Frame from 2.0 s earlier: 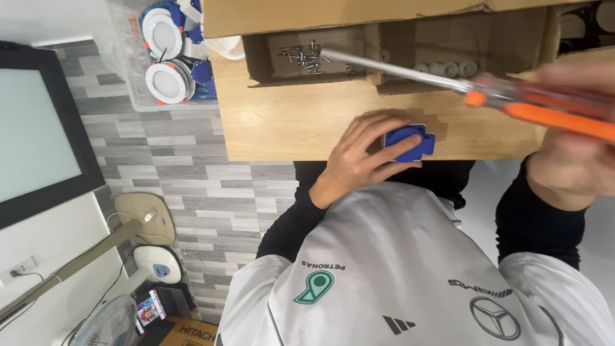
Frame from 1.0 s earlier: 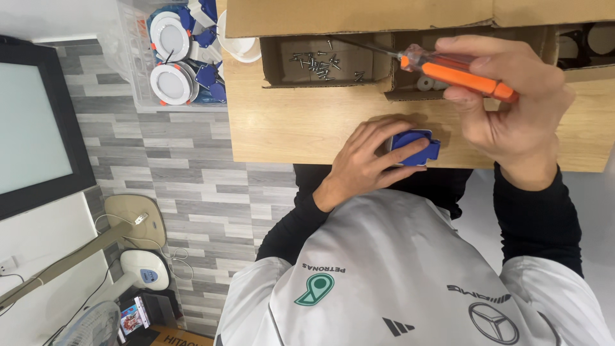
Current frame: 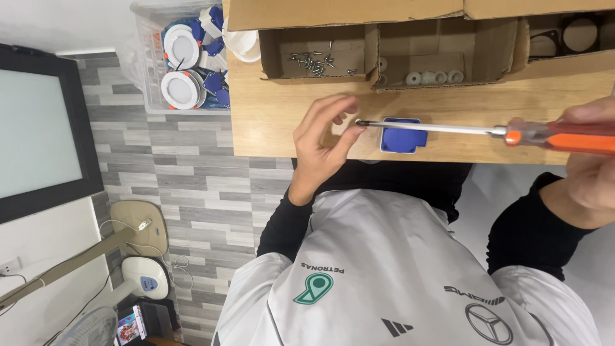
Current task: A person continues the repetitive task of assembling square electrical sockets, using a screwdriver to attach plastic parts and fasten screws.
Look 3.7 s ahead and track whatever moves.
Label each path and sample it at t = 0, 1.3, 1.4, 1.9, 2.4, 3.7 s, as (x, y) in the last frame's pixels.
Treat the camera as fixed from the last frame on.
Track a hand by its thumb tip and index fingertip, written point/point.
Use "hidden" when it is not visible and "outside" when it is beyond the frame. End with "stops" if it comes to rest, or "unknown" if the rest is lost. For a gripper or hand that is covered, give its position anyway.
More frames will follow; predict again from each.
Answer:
orange-handled screwdriver: (514, 134) (517, 136) (516, 137) (536, 159) (553, 161) (522, 158)
blue square electrical socket: (403, 136) (403, 136) (403, 136) (403, 136) (407, 137) (415, 141)
small silver screw: (357, 122) (366, 127) (371, 129) (394, 150) (433, 150) (439, 145)
left hand: (362, 126)/(352, 101) (369, 130)/(363, 125) (373, 133)/(366, 129) (400, 155)/(391, 149) (409, 158)/(425, 131) (419, 166)/(425, 121)
right hand: outside/(571, 108) (613, 161)/(557, 115) (609, 154)/(562, 113) outside/(578, 126) outside/(606, 126) (487, 198)/(557, 155)

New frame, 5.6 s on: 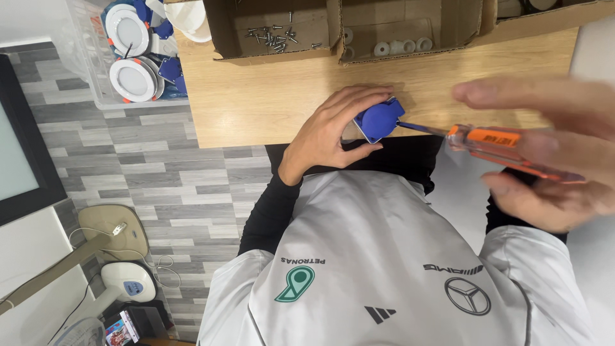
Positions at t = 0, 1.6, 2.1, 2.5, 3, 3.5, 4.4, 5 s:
orange-handled screwdriver: (476, 140) (474, 137) (470, 150) (475, 148) (485, 157) (471, 148) (474, 142) (479, 164)
right hand: (490, 178)/(505, 139) (447, 165)/(529, 131) (498, 166)/(461, 143) (439, 173)/(521, 125) (513, 167)/(463, 142) (442, 174)/(482, 128) (461, 162)/(487, 144) (510, 166)/(455, 157)

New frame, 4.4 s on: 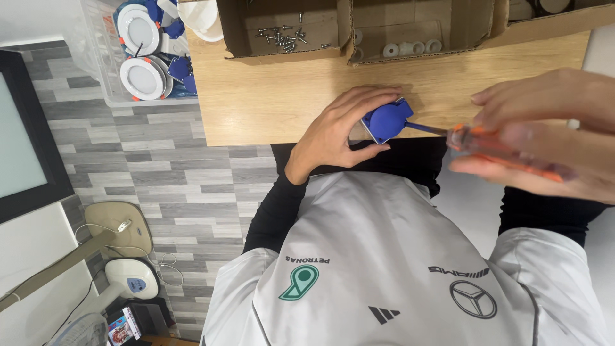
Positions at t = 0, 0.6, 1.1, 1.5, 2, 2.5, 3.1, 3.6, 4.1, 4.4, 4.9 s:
orange-handled screwdriver: (480, 143) (485, 166) (478, 143) (481, 142) (447, 40) (372, 11) (428, 13) (521, 43) (508, 70) (507, 77) (499, 83)
small silver screw: (301, 17) (301, 17) (301, 17) (301, 17) (301, 17) (301, 17) (299, 9) (334, 47) (329, 80) (338, 83) (342, 91)
left hand: (394, 146)/(396, 98) (394, 147)/(397, 97) (396, 148)/(394, 98) (396, 148)/(391, 100) (396, 150)/(391, 101) (397, 149)/(392, 101) (396, 154)/(390, 97) (320, 103)/(313, 87) (328, 94)/(324, 83) (332, 95)/(331, 90) (333, 100)/(336, 97)
right hand: (468, 164)/(494, 145) (516, 167)/(462, 158) (481, 158)/(493, 108) (477, 165)/(509, 118) (464, 51)/(504, 9) (382, 21)/outside (475, 25)/outside outside/(570, 29) (600, 80)/(553, 62) (601, 89)/(565, 57) (593, 89)/(556, 64)

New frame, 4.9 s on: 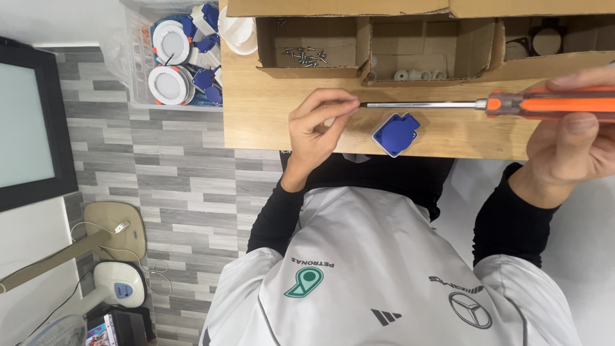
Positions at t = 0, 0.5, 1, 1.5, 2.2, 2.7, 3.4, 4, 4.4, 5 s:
orange-handled screwdriver: (504, 104) (490, 98) (513, 98) (535, 116) (546, 139) (516, 143) (501, 146) (499, 156) (490, 160) (500, 163)
small silver screw: (414, 135) (414, 135) (414, 135) (414, 128) (413, 119) stops
small silver screw: (359, 105) (374, 119) (360, 118) (381, 142) (423, 141) stops
left hand: (354, 108)/(358, 105) (369, 126)/(370, 125) (361, 122)/(358, 122) (392, 163)/(389, 130) (408, 155)/(408, 119) (405, 154)/(413, 114) (409, 157)/(416, 107) stops
right hand: (587, 110)/(555, 91) (548, 95)/(584, 54) (608, 93)/(558, 81) outside/(573, 80) outside/(576, 108) (542, 158)/(519, 108) (463, 170)/(513, 154) (529, 166)/(491, 152) (494, 167)/(511, 177) (544, 158)/(480, 148)

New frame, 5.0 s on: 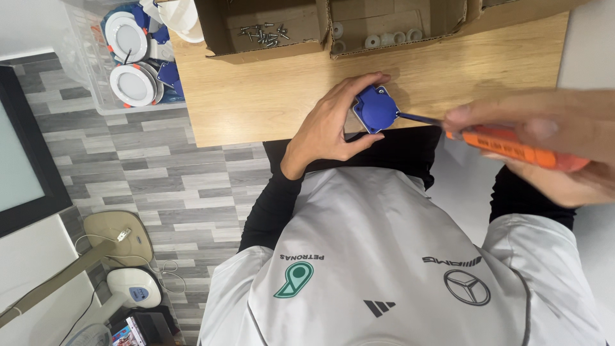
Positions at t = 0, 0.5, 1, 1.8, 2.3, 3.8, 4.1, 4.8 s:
orange-handled screwdriver: (478, 136) (473, 122) (479, 123) (475, 126) (473, 118) (469, 136) (473, 120) (462, 140)
right hand: (524, 126)/(456, 119) (430, 140)/(513, 92) (516, 112)/(463, 111) (515, 136)/(489, 115) (449, 135)/(488, 110) (462, 146)/(495, 129) (441, 149)/(499, 86) (492, 157)/(457, 139)

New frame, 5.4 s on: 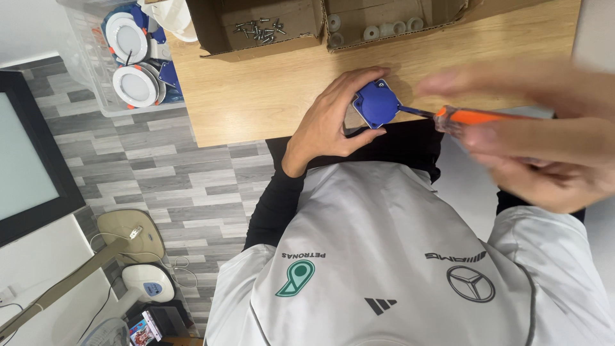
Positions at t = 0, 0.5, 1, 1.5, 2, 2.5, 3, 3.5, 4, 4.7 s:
orange-handled screwdriver: (466, 121) (461, 129) (461, 147) (455, 124) (489, 108) (409, 26) (318, 6) outside (393, 34) (445, 110)
small silver screw: (399, 107) (401, 107) (401, 107) (398, 104) (392, 100) (391, 90) (391, 86) (391, 81) hidden hidden
small silver screw: hidden hidden hidden hidden hidden hidden hidden hidden (250, 22) (272, 100)
left hand: (388, 130)/(384, 74) (389, 130)/(385, 74) (389, 130)/(383, 75) (391, 134)/(378, 84) (387, 136)/(374, 86) (381, 131)/(369, 79) (377, 115)/(372, 74) (380, 127)/(364, 74) (329, 117)/(313, 87) (284, 117)/(264, 92)
right hand: (475, 154)/(474, 137) (465, 142)/(461, 130) (469, 153)/(429, 131) (429, 159)/(462, 118) (522, 152)/(484, 105) (475, 67)/outside (343, 29)/outside (380, 17)/outside (443, 62)/(500, 32) (516, 140)/(568, 103)

